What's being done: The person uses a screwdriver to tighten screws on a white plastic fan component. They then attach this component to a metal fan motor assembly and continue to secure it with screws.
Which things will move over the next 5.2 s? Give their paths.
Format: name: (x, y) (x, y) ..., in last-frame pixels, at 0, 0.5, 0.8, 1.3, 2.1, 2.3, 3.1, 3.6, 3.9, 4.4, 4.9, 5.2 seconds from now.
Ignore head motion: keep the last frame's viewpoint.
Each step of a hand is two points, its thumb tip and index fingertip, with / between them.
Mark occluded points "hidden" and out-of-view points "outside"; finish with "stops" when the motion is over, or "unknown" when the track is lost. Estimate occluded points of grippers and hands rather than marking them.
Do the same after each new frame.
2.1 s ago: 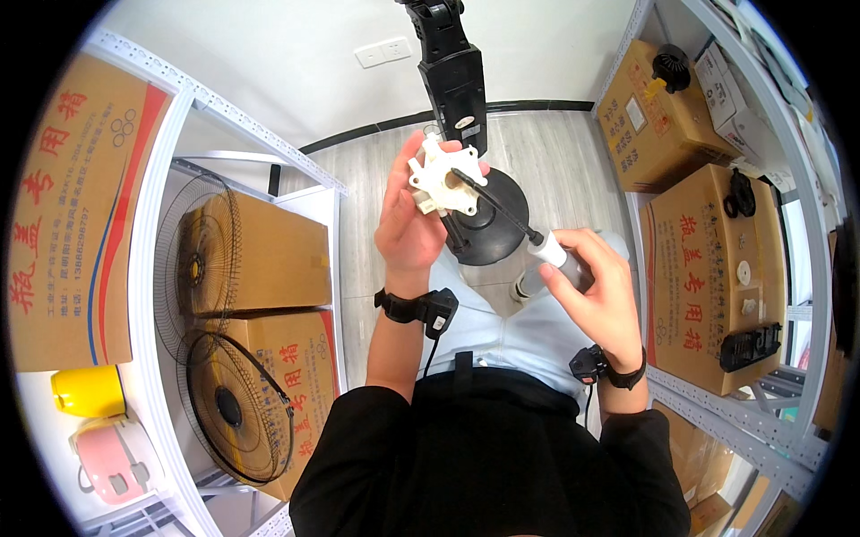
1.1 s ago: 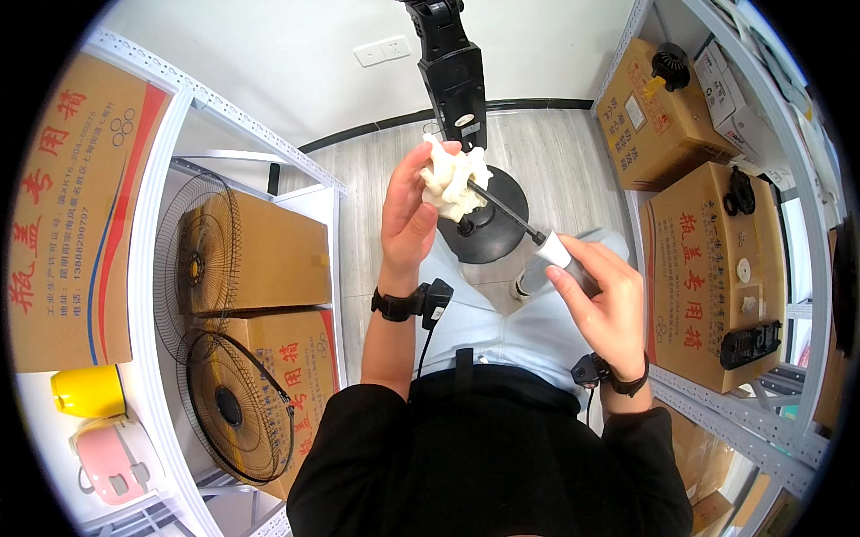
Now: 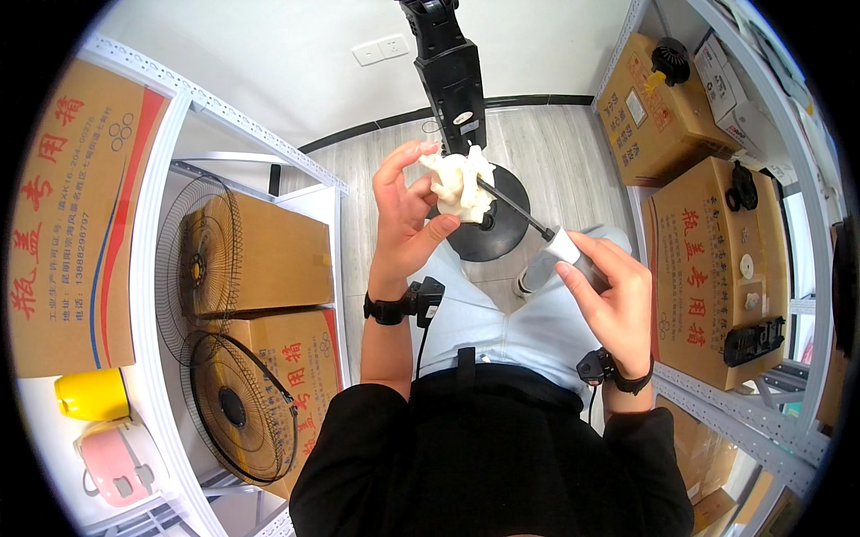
grey-handled screwdriver: (558, 243) (569, 242) (587, 236) (573, 228) (565, 226) (566, 224) (531, 156) (538, 160) (546, 150) (546, 113) (563, 82) (587, 91)
white plastic fan gearbox with black knob: (460, 184) (462, 182) (467, 183) (455, 157) (448, 163) (450, 161) (464, 141) (487, 144) (492, 132) (492, 101) (520, 72) (551, 77)
left hand: (462, 223)/(409, 145) (473, 220)/(417, 151) (465, 216)/(411, 145) (419, 174)/(429, 130) (404, 174)/(434, 127) (403, 173)/(432, 129) (430, 155)/(440, 113) (459, 163)/(463, 122) (471, 149)/(467, 110) (417, 112)/(427, 88) outside outside
right hand: (566, 268)/(569, 236) (576, 266)/(581, 236) (589, 261)/(597, 234) (551, 248)/(556, 230) (544, 244)/(547, 229) (543, 241)/(546, 227) (488, 181)/(500, 152) (488, 180)/(507, 140) (497, 168)/(512, 125) (507, 117)/(503, 92) (536, 86)/(526, 71) (566, 90)/(558, 75)

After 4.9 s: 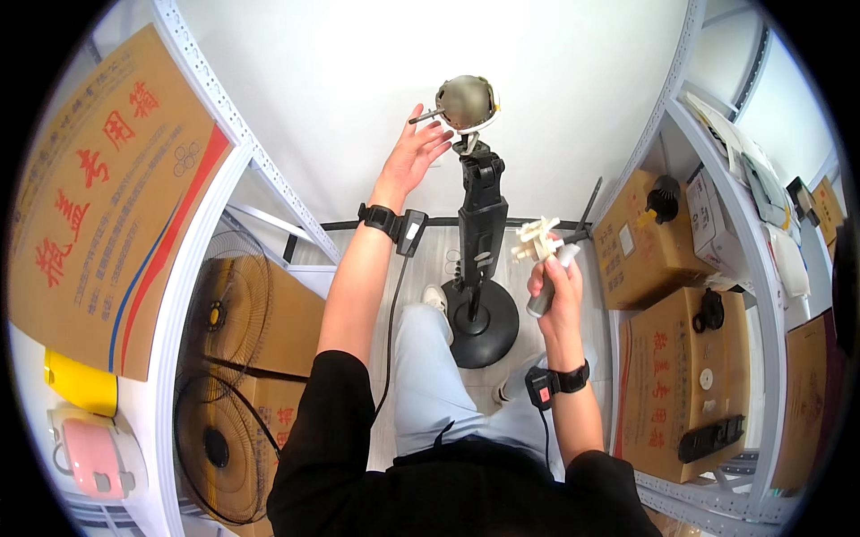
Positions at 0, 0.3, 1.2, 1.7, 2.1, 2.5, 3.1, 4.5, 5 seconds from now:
grey-handled screwdriver: (567, 252) (583, 258) (600, 266) (605, 272) (606, 269) (592, 247) (562, 170) (573, 195) (575, 177)
white plastic fan gearbox with black knob: (537, 240) (559, 243) (573, 250) (580, 256) (578, 252) (563, 229) (530, 163) (551, 194) (568, 198)
left hand: (435, 131)/(423, 108) (461, 118)/(452, 82) (479, 124)/(435, 85) (472, 118)/(434, 82) (479, 119)/(437, 78) (479, 123)/(440, 81) (468, 128)/(428, 83) (472, 127)/(436, 85) (476, 129)/(440, 84)
right hand: (547, 257)/(542, 237) (568, 259)/(565, 240) (584, 269)/(578, 245) (591, 274)/(584, 251) (591, 270)/(584, 247) (565, 246)/(569, 222) (551, 174)/(535, 151) (587, 208)/(548, 182) (595, 205)/(542, 170)

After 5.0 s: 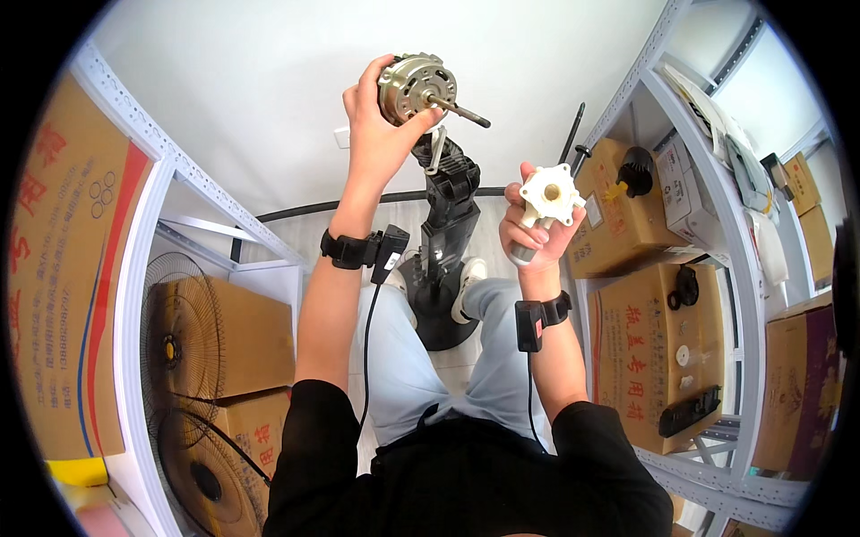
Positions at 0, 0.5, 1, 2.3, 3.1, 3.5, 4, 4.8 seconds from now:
grey-handled screwdriver: (560, 172) (540, 205) (577, 166) (628, 239) (628, 314) (637, 318) (629, 272) (537, 174)
white plastic fan gearbox with black knob: (551, 196) (541, 163) (533, 147) (606, 210) (621, 302) (630, 308) (600, 255) (497, 165)
metal fan motor on black pedestal: (417, 91) (417, 92) (418, 91) hidden (375, 72) (367, 63) (418, 79) (424, 86)
left hand: (437, 114)/(389, 58) (439, 116)/(394, 60) (437, 116)/(391, 60) (414, 82)/(377, 53) (372, 89)/(367, 82) (362, 87)/(370, 80) (403, 104)/(401, 81) (395, 104)/(421, 93)
right hand: (582, 205)/(519, 162) (578, 182)/(526, 139) (549, 171)/(546, 134) (637, 231)/(609, 226) (630, 319)/(616, 293) (638, 326)/(623, 301) (624, 277)/(600, 240) (532, 175)/(496, 158)

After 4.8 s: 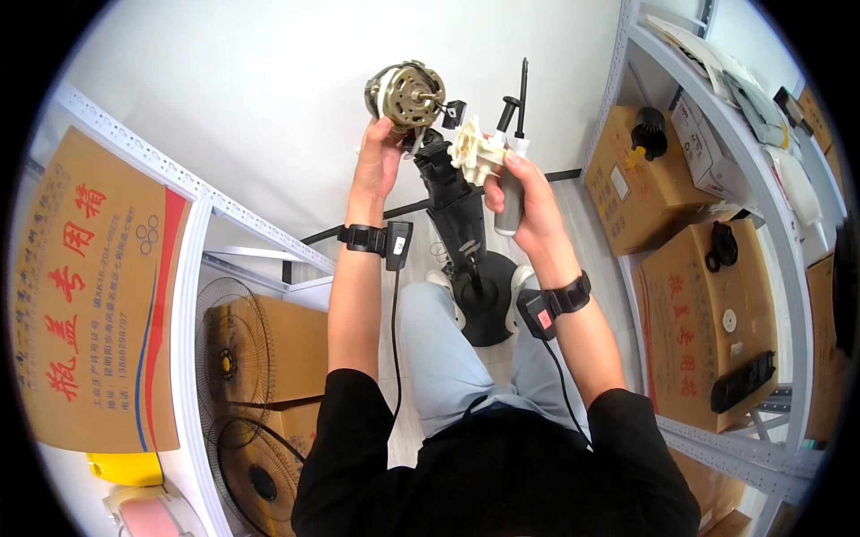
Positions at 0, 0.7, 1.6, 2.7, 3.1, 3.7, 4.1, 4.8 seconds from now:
grey-handled screwdriver: (517, 150) (492, 129) (513, 119) (454, 97) (439, 104) (506, 116) (501, 124) (491, 121)
white plastic fan gearbox with black knob: (477, 150) (450, 138) (472, 127) (413, 107) stops
left hand: (381, 118)/(407, 102) (406, 111)/(346, 94) (417, 65)/(418, 58) (403, 49)/(413, 40) (395, 50)/(411, 42) (386, 51)/(402, 46) (361, 67)/(375, 48) (395, 104)/(387, 68)
right hand: (510, 152)/(478, 145) (468, 132)/(459, 127) (487, 124)/(477, 113) (412, 118)/(453, 99) (394, 129)/(441, 103) (466, 123)/(473, 111) (467, 131)/(472, 119) (458, 131)/(462, 117)

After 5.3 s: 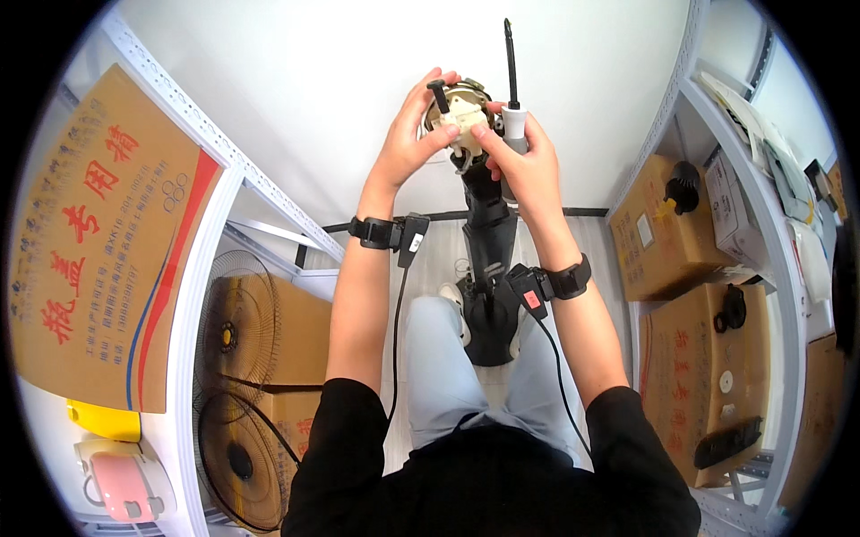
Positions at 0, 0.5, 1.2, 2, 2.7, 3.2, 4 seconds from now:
grey-handled screwdriver: (513, 121) (573, 208) (627, 260) (727, 360) (715, 322) (693, 262) (703, 252)
left hand: (458, 128)/(455, 78) (463, 128)/(454, 79) (465, 124)/(454, 77) (434, 91)/(417, 65) (435, 98)/(416, 69) (427, 115)/(409, 76) (434, 118)/(408, 77)
right hand: (479, 128)/(490, 113) (545, 210)/(548, 192) (607, 264)/(609, 242) (716, 364)/(724, 351) (709, 329)/(712, 317) (688, 268)/(684, 278) (700, 256)/(698, 266)

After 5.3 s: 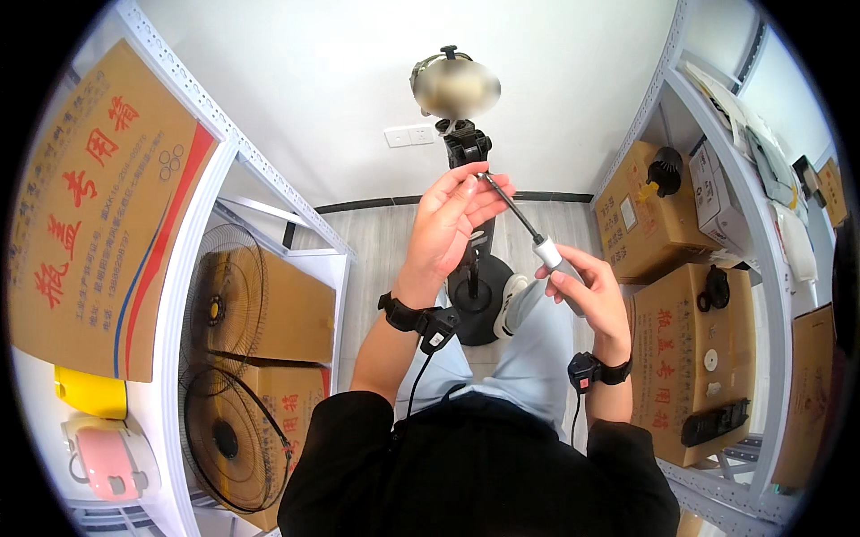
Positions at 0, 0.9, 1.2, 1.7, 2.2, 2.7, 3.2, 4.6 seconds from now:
grey-handled screwdriver: (546, 250) (544, 251) (585, 201) (590, 180) (577, 176) (538, 99) (509, 68) (501, 73)
white plastic fan gearbox with black knob: (457, 87) (457, 87) (457, 87) (492, 71) (468, 85) stops
small metal screw: (480, 175) (476, 185) (549, 103) (568, 91) (546, 79) hidden hidden hidden
left hand: (471, 176)/(487, 165) (473, 177)/(485, 174) (469, 122)/(450, 98) (488, 80)/(465, 57) (440, 91)/(440, 59) (433, 95)/(434, 62) (434, 106)/(426, 77) (442, 110)/(426, 90)
right hand: (553, 276)/(544, 247) (556, 274)/(557, 240) (581, 227)/(580, 205) (588, 200)/(586, 184) (577, 197)/(574, 178) (539, 117)/(533, 104) (509, 85)/(503, 74) (502, 91)/(498, 81)

